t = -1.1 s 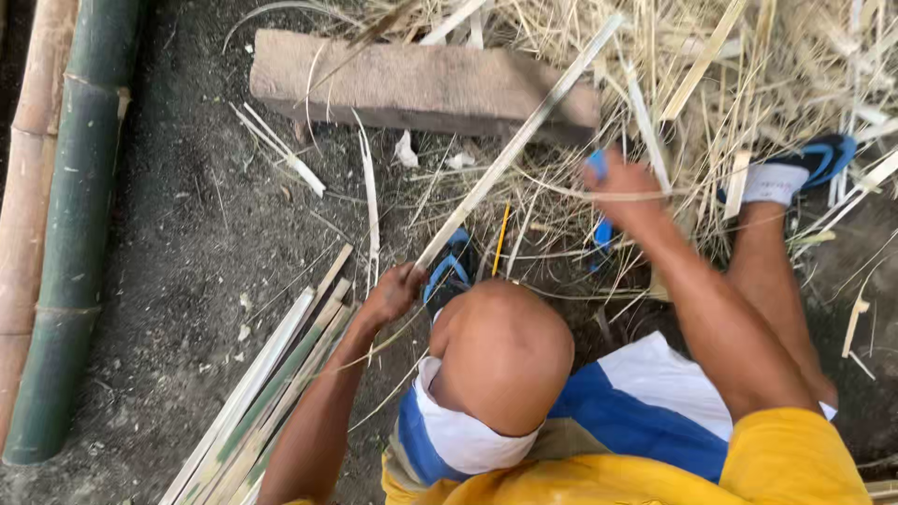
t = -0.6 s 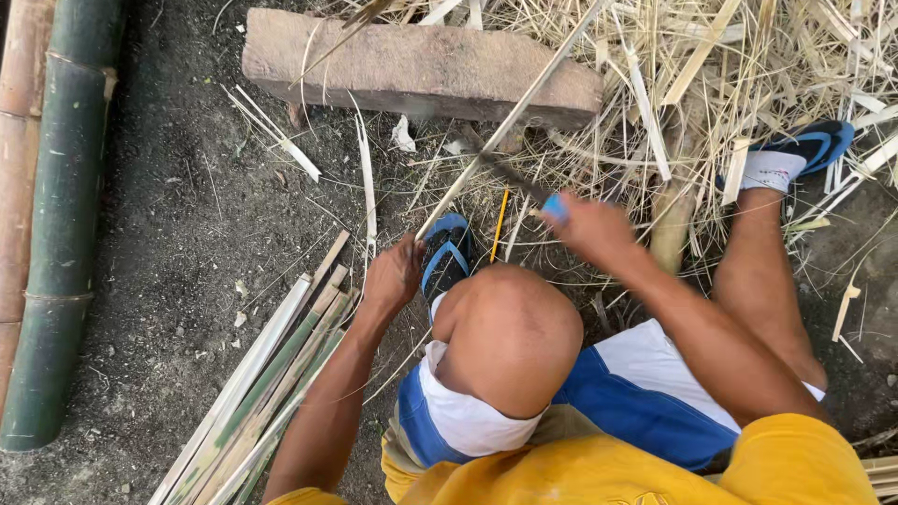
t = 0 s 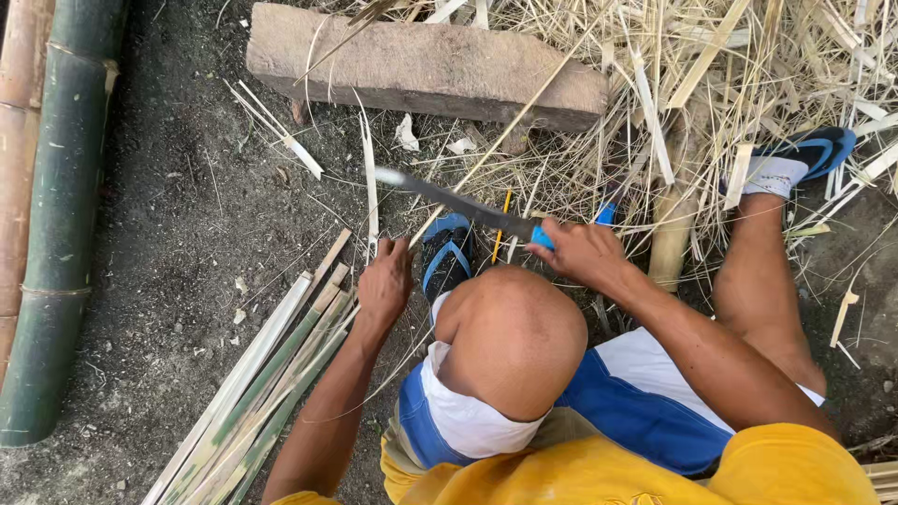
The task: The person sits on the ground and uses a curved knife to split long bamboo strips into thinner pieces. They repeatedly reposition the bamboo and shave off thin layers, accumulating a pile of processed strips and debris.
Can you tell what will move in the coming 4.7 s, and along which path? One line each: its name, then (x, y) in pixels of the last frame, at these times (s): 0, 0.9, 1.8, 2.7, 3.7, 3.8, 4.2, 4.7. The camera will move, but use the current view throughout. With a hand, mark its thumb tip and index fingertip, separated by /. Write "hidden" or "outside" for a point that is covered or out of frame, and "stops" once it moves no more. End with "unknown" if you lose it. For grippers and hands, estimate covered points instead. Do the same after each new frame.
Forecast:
curved knife with blue handle: (474, 210) (696, 64) (470, 159) (476, 134) (457, 186) (453, 181) (455, 176) (475, 174)
long thin bamboo strip: (421, 233) (403, 257) (451, 201) (345, 290) (195, 503) stops
bunch of thin bamboo shavings: hidden hidden hidden hidden (415, 246) (403, 253) (396, 264) (353, 221)
left hand: (411, 251)/(402, 254) (395, 279)/(381, 287) (442, 205)/(446, 216) (399, 254)/(394, 239) (375, 281)/(374, 275) (375, 285)/(377, 281) (394, 310)/(388, 295) (373, 238)/(379, 250)
right hand: (535, 250)/(557, 238) (678, 118)/(692, 134) (524, 218)/(550, 213) (525, 198)/(547, 192) (494, 240)/(515, 241) (498, 242)/(518, 243) (523, 245)/(541, 244) (518, 247)/(532, 244)

